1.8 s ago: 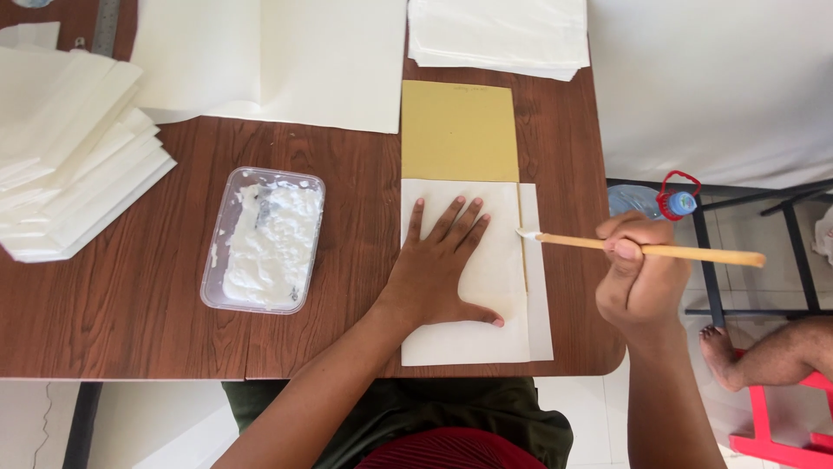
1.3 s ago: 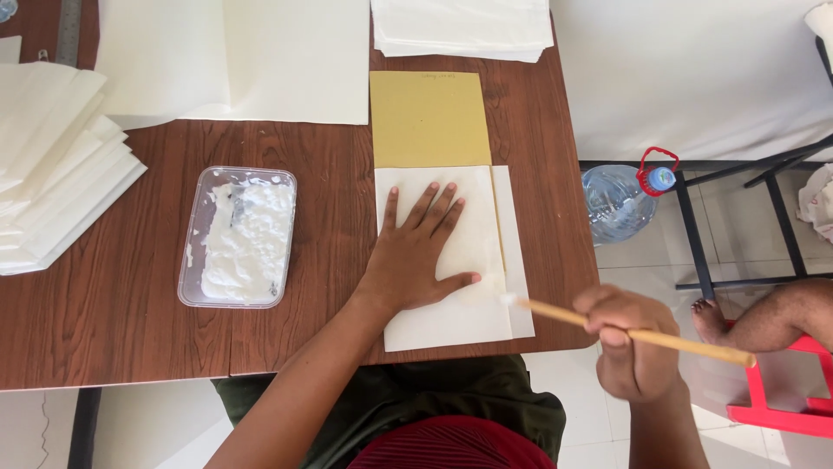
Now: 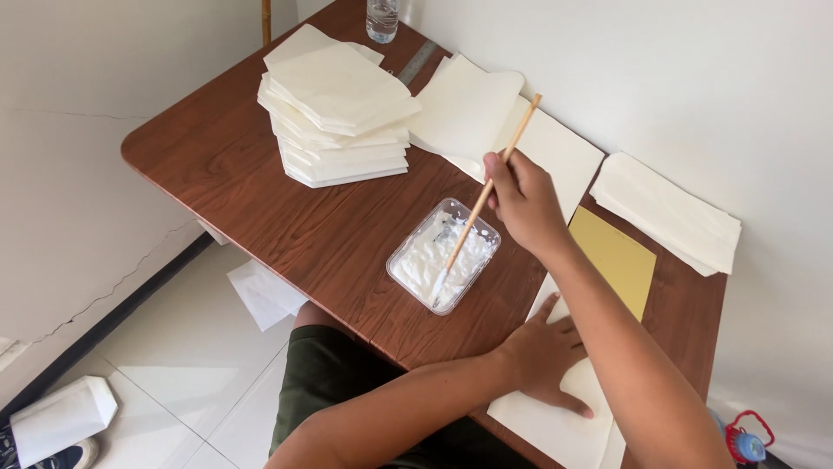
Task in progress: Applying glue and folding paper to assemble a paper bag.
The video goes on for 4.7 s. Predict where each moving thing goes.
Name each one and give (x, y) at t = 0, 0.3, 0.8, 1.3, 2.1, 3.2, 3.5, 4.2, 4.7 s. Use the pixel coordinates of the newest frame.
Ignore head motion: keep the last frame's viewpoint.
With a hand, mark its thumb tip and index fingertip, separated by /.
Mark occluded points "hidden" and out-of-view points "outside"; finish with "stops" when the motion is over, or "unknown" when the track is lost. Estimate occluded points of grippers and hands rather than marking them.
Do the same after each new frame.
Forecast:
wooden glue brush: (485, 198) (467, 192) (446, 217) stops
left hand: (588, 422)/(607, 340) (586, 420)/(606, 341) (601, 414)/(597, 350) (617, 408)/(609, 350) (611, 363)/(622, 328) (604, 364)/(615, 326) (598, 391)/(603, 344) (580, 449)/(621, 350) (577, 449)/(620, 351)
right hand: (489, 157)/(487, 184) (465, 151)/(481, 178) (507, 202)/(506, 217) (655, 407)/(653, 384) outside (609, 468)/(642, 457) outside (616, 462)/(618, 445) (613, 463)/(632, 429)

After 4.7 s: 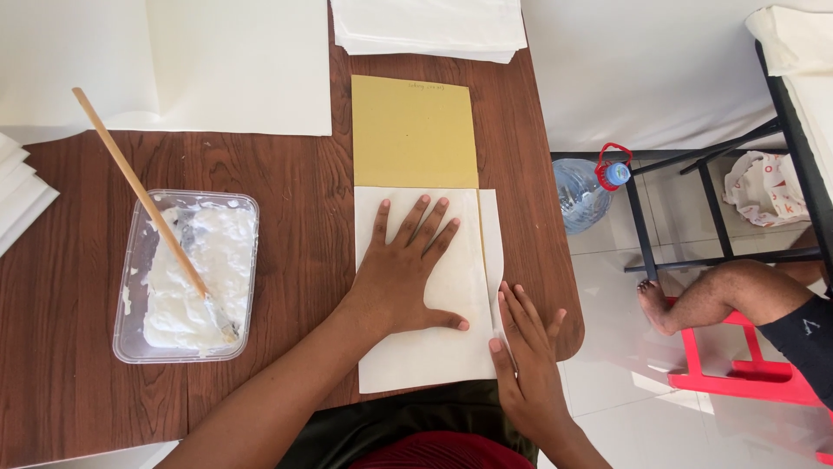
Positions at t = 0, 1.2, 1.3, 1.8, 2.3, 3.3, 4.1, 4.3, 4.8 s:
left hand: (472, 332)/(457, 218) (457, 268)/(460, 209) (456, 270)/(459, 207) (460, 270)/(462, 205) (462, 267)/(463, 202) (457, 227)/(472, 197) (465, 281)/(478, 251) (494, 349)/(482, 283) (488, 348)/(483, 282)
right hand: (496, 340)/(500, 292) (492, 264)/(486, 219) (487, 263)/(481, 219) (483, 263)/(475, 219) (491, 261)/(471, 225) (516, 348)/(519, 372) (519, 365)/(520, 344) (515, 359)/(518, 343) (505, 361)/(499, 359)

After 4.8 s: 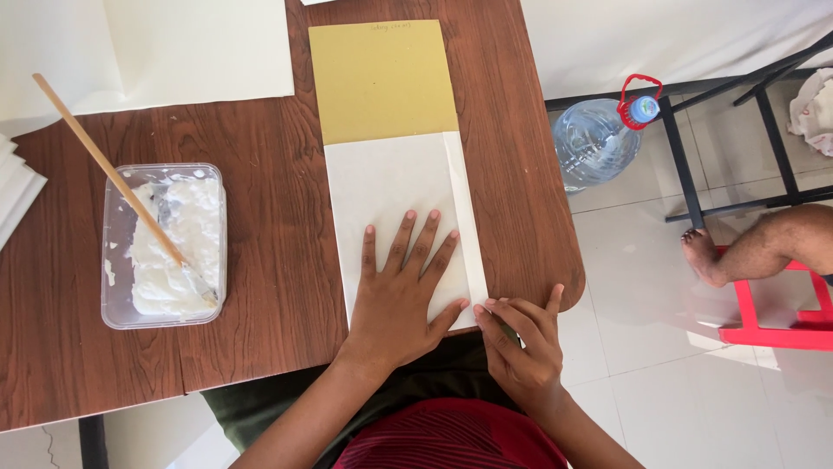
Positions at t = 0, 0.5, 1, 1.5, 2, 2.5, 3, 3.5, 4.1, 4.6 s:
white paper bag being folded: (406, 234) (405, 235) (407, 235) (407, 234) (410, 239) (412, 243) (409, 244) (406, 244) (408, 247) (415, 259)
left hand: (467, 300)/(456, 232) (465, 298)/(451, 230) (465, 298)/(451, 228) (466, 299)/(451, 228) (424, 243)/(454, 205) (420, 185)/(446, 151) (419, 187)/(440, 139) (419, 182)/(438, 137) (419, 179)/(419, 136) (419, 356)/(392, 279)
right hand: (487, 313)/(477, 310) (481, 315)/(472, 311) (483, 317)/(469, 312) (500, 355)/(473, 348) (489, 257)/(478, 216) (463, 246)/(457, 203) (427, 256)/(437, 169) (432, 378)/(456, 276) (449, 436)/(470, 352) (531, 360)/(523, 340)

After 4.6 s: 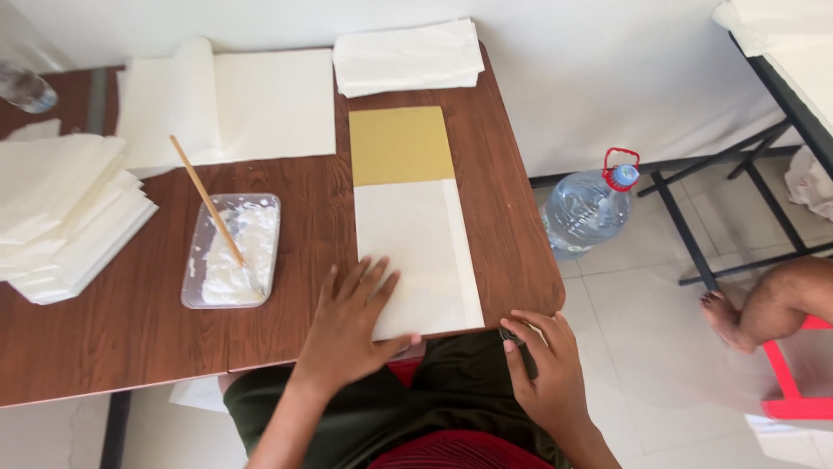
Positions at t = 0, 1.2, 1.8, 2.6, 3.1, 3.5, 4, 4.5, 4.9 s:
left hand: (418, 337)/(397, 273) (427, 325)/(412, 301) (407, 329)/(413, 296) (397, 328)/(416, 294) (411, 323)/(410, 303) (380, 332)/(383, 330) (380, 330)/(377, 324) (374, 313)/(374, 316) (382, 289)/(382, 286)
right hand: (511, 341)/(504, 325) (485, 322)/(491, 291) (494, 310)/(487, 304) (487, 299)/(483, 300) (492, 307)/(489, 298) (461, 329)/(455, 317) (422, 331)/(429, 307) (448, 323)/(434, 279) (466, 312)/(434, 257)

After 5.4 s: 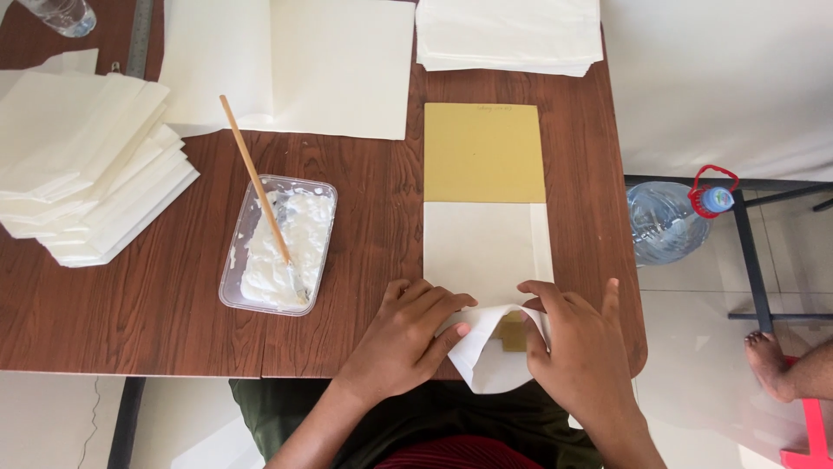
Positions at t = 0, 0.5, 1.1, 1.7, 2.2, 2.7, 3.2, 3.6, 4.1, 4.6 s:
white paper bag being folded: (488, 292) (473, 301) (471, 303) (471, 302) (473, 298) (471, 291) (469, 291) (473, 286) (470, 287) (471, 281)
left hand: (464, 327)/(473, 307) (473, 303)/(471, 305) (477, 281)/(471, 296) (471, 289)/(451, 307) (469, 284)/(445, 304) (473, 269)/(455, 281) (467, 265)/(449, 274) (470, 258)/(455, 260) (460, 284)/(477, 258) (461, 291)/(478, 248)
right hand: (530, 321)/(522, 292) (522, 325)/(504, 307) (502, 294)/(499, 305) (492, 295)/(502, 310) (505, 293)/(513, 305) (497, 281)/(503, 283) (495, 278)/(507, 284) (500, 288)/(504, 291) (483, 387)/(477, 337) (495, 419)/(475, 398)

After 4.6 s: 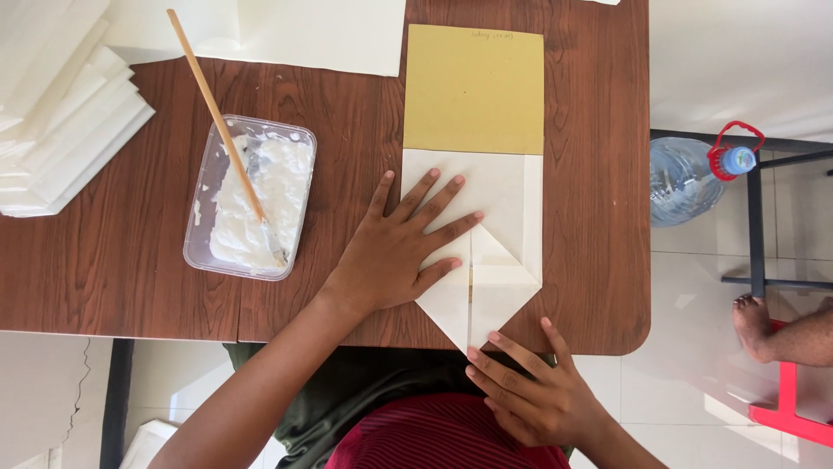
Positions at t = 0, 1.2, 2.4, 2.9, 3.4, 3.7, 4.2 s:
wooden glue brush: (226, 135) (226, 135) (212, 123) (222, 77) (269, 57) (286, 100) (609, 67)
left hand: (460, 259)/(482, 212) (452, 241)/(471, 195) (419, 297)/(429, 285) (428, 305)/(428, 282) (422, 311)/(419, 280) (423, 313)/(420, 284) (437, 304)/(434, 267)
right hand: (488, 392)/(469, 372) (483, 332)/(469, 281) (136, 91)/(188, 109) (167, 95)/(204, 87) (213, 75)/(255, 83) (233, 114)/(270, 116) (599, 56)/(577, 81)

